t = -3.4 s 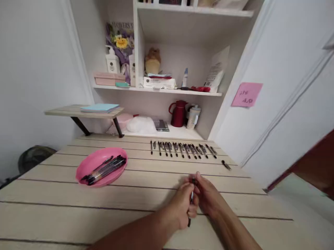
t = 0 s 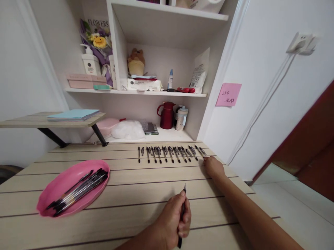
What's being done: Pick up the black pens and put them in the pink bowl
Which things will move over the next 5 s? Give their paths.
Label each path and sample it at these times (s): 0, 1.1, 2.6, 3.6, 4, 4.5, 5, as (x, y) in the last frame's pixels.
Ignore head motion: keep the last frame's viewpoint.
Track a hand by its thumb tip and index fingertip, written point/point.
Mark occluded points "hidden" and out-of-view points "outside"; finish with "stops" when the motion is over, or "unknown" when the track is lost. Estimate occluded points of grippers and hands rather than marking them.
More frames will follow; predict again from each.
black pen: (182, 215) (183, 215) (216, 175) (219, 176) stops
left hand: (183, 192)/(187, 207) (184, 192)/(188, 208) (183, 192)/(189, 192) (182, 191)/(188, 194) (182, 192)/(188, 195) (196, 210)/(195, 211) (82, 192)/(81, 193)
right hand: (206, 161)/(205, 164) (223, 173)/(223, 171) (227, 185)/(229, 190) (223, 181)/(227, 187) (225, 182)/(228, 187) (212, 185)/(217, 191) (183, 201)/(189, 207)

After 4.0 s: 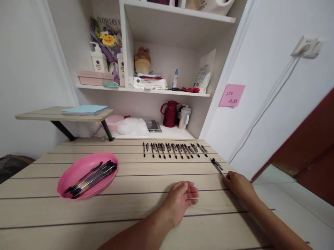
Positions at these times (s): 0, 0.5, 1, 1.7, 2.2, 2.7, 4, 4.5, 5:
black pen: hidden hidden hidden (168, 183) (175, 189) (175, 189) (180, 196) stops
clear and black pen cap: hidden hidden hidden hidden (186, 158) (208, 155) (207, 161) stops
left hand: (186, 182)/(192, 186) (199, 198)/(198, 199) (95, 179)/(94, 181) (172, 173)/(174, 172) (180, 179)/(181, 178) (181, 179)/(183, 179) (186, 180)/(186, 184) (184, 177)/(185, 184) (183, 178)/(185, 184)
right hand: (225, 178)/(228, 182) (213, 179)/(218, 185) (186, 192)/(191, 198) (170, 160)/(167, 165) (187, 152)/(184, 154) (209, 157)/(207, 158) (184, 169)/(186, 178) (185, 170)/(183, 178) (188, 170)/(182, 172)

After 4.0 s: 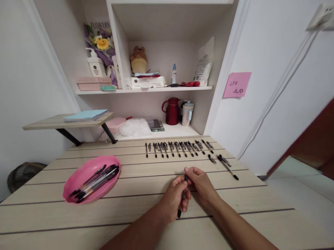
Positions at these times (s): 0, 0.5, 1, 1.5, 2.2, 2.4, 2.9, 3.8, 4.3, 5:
black pen: (183, 197) (182, 198) (183, 196) (183, 196) (183, 195) (184, 195) (183, 195) (183, 194) (180, 182) (214, 168)
left hand: (188, 181)/(189, 184) (186, 177)/(188, 184) (186, 178)/(188, 184) (186, 178)/(189, 185) (188, 180)/(190, 186) (188, 181)/(190, 186) (188, 181)/(190, 187) (186, 178)/(189, 185) (175, 171)/(181, 173) (180, 174)/(187, 176)
right hand: (186, 169)/(189, 178) (187, 170)/(185, 178) (189, 169)/(184, 172) (190, 169)/(185, 170) (215, 160)/(216, 163) (221, 168)/(218, 167) (218, 166)/(219, 167) (214, 167)/(217, 171) (186, 201)/(190, 207) (222, 177)/(224, 183)

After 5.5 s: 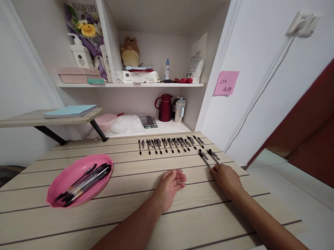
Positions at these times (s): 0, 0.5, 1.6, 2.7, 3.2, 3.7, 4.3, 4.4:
black pen: hidden hidden hidden (171, 181) (173, 187) stops
clear and black pen cap: hidden hidden hidden (175, 163) (180, 159) (196, 152) (196, 155) (196, 155)
left hand: (175, 170)/(181, 172) (175, 171)/(181, 172) (93, 171)/(89, 173) (176, 169)/(174, 177) (178, 178)/(179, 177) (179, 179)/(181, 179) stops
right hand: (212, 170)/(215, 176) (213, 172)/(216, 175) (182, 197)/(183, 200) (173, 162)/(172, 169) (182, 155)/(181, 159) (195, 153)/(197, 155) (197, 158)/(198, 158) (199, 157)/(199, 158)

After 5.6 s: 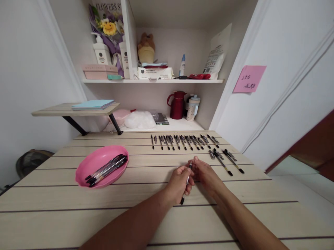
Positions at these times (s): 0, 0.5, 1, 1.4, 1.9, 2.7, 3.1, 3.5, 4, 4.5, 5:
black pen: (186, 184) (186, 184) (186, 184) (186, 185) (187, 185) (187, 184) (187, 184) (186, 173) (213, 163) (215, 163) (216, 166)
left hand: (191, 169)/(192, 174) (191, 169)/(193, 175) (191, 169)/(193, 174) (192, 170)/(193, 176) (192, 173)/(194, 176) (191, 173)/(194, 176) (189, 168)/(192, 173) (180, 161)/(185, 163) (184, 163)/(189, 166) (185, 163)/(190, 167) (187, 164)/(191, 167)
right hand: (194, 160)/(190, 168) (193, 162)/(190, 167) (193, 162)/(189, 168) (197, 159)/(195, 160) (222, 162)/(220, 161) (218, 162)/(219, 165) (211, 165)/(215, 173) (193, 185)/(193, 190) (220, 172)/(221, 176) (221, 172)/(222, 175) (213, 177)/(215, 180)

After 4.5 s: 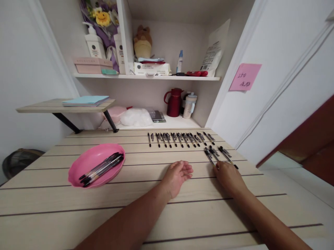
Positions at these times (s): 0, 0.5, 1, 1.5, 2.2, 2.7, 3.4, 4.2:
black pen: hidden hidden hidden hidden (162, 171) (180, 176) (181, 180) (182, 180)
clear and black pen cap: hidden hidden hidden hidden (168, 156) (183, 157) (208, 140) (201, 150)
left hand: (182, 160)/(187, 164) (184, 162)/(188, 164) (141, 146)/(140, 142) (111, 156)/(109, 154) (169, 162)/(167, 160) (185, 167)/(183, 171) (185, 171)/(186, 168) (186, 170)/(187, 169)
right hand: (216, 168)/(217, 171) (209, 174)/(211, 177) (191, 181)/(192, 186) (190, 183)/(191, 186) (176, 158)/(173, 163) (183, 151)/(183, 159) (206, 142)/(207, 141) (201, 154)/(203, 153)

